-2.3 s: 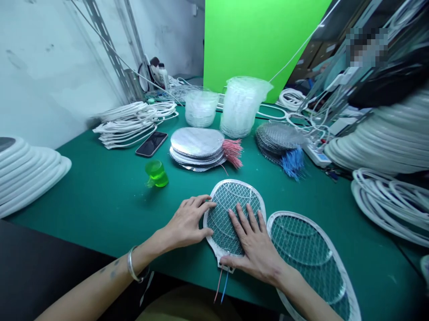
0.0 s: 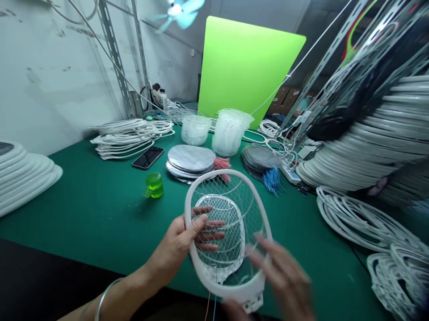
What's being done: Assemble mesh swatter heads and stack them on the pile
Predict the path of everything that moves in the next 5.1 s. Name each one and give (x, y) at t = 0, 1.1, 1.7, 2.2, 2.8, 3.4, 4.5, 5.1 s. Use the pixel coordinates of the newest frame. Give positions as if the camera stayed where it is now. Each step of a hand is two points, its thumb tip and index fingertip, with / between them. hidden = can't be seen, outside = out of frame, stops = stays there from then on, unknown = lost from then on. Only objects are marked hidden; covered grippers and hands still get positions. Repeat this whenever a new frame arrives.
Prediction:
white swatter cover frame with mesh: (228, 234) (219, 230) stops
left hand: (211, 214)/(212, 211) (197, 212)/(194, 214) (195, 212)/(194, 216) (194, 214)/(191, 221) (193, 216)/(190, 221) (193, 216)/(191, 222) (191, 217)/(189, 224) (191, 220)/(189, 227)

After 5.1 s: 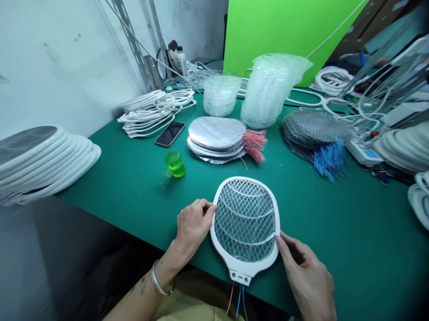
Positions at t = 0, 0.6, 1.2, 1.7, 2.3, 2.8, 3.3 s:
small green glue bottle: (175, 164) (175, 164) (175, 164) (175, 164) (234, 261) (210, 205) (246, 165)
left hand: (213, 206)/(212, 212) (212, 207)/(221, 190) (221, 244)/(226, 193) (211, 206)/(207, 167) (240, 283)/(251, 249) (222, 221)/(223, 195) (256, 177)/(254, 153)
right hand: (279, 236)/(279, 238) (276, 238)/(282, 215) (251, 259)/(276, 214) (248, 263)/(273, 214) (247, 263)/(273, 214) (247, 267)/(273, 213) (248, 268)/(273, 213)

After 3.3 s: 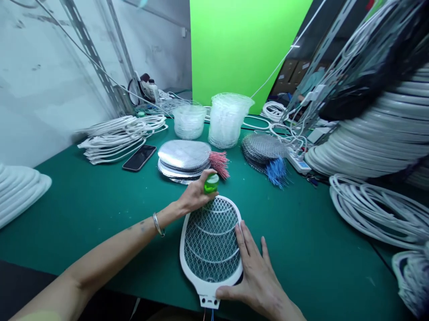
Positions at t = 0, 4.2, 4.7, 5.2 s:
small green glue bottle: (211, 184) (140, 194) stops
white oval plastic frame: hidden hidden (191, 170) (184, 238)
white oval plastic frame: hidden hidden (200, 143) (264, 262)
left hand: (219, 193)/(216, 173) (108, 109)/(105, 106) (124, 139)/(138, 152) (155, 225)/(145, 225)

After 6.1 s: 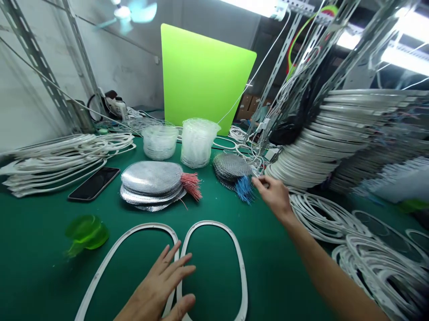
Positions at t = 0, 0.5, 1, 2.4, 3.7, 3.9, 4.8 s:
oval wire mesh with blue lead: hidden hidden (234, 164) (235, 165) (241, 162) (243, 161) (230, 250)
left hand: (190, 300)/(198, 266) (214, 223)/(213, 241) (236, 174)/(235, 172) (239, 173)/(237, 172) (241, 161)/(243, 162) (242, 167)/(249, 166) outside/(203, 278)
right hand: (249, 184)/(250, 188) (246, 165)/(246, 168) (249, 174)/(251, 177) (246, 171)/(244, 173) unknown

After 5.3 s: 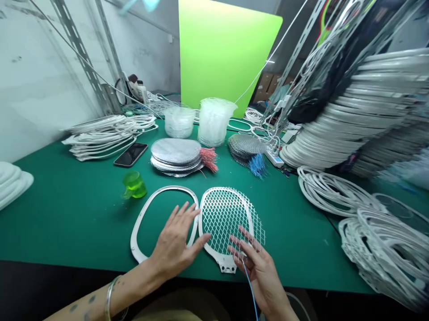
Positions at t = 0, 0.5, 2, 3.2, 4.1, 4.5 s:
oval wire mesh with blue lead: (233, 224) (229, 221) (230, 217) (225, 213) stops
left hand: (207, 237)/(203, 211) (197, 218)/(197, 211) (213, 212)/(216, 209) (227, 225)/(224, 203) (228, 285)/(236, 281) (230, 277)/(235, 282)
right hand: (242, 237)/(242, 228) (233, 230)/(237, 226) (232, 226)/(233, 229) (230, 236)/(230, 212) (226, 253)/(221, 213) (224, 258)/(221, 213)

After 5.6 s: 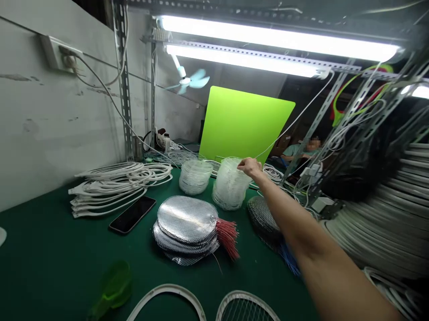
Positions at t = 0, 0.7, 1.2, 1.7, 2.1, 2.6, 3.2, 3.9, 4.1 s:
clear plastic ribbed spacer: (233, 165) outside outside outside outside outside outside outside outside
right hand: (236, 165)/(240, 163) outside outside outside outside/(264, 320) (257, 299)/(255, 300) (256, 296)/(254, 299) outside unknown

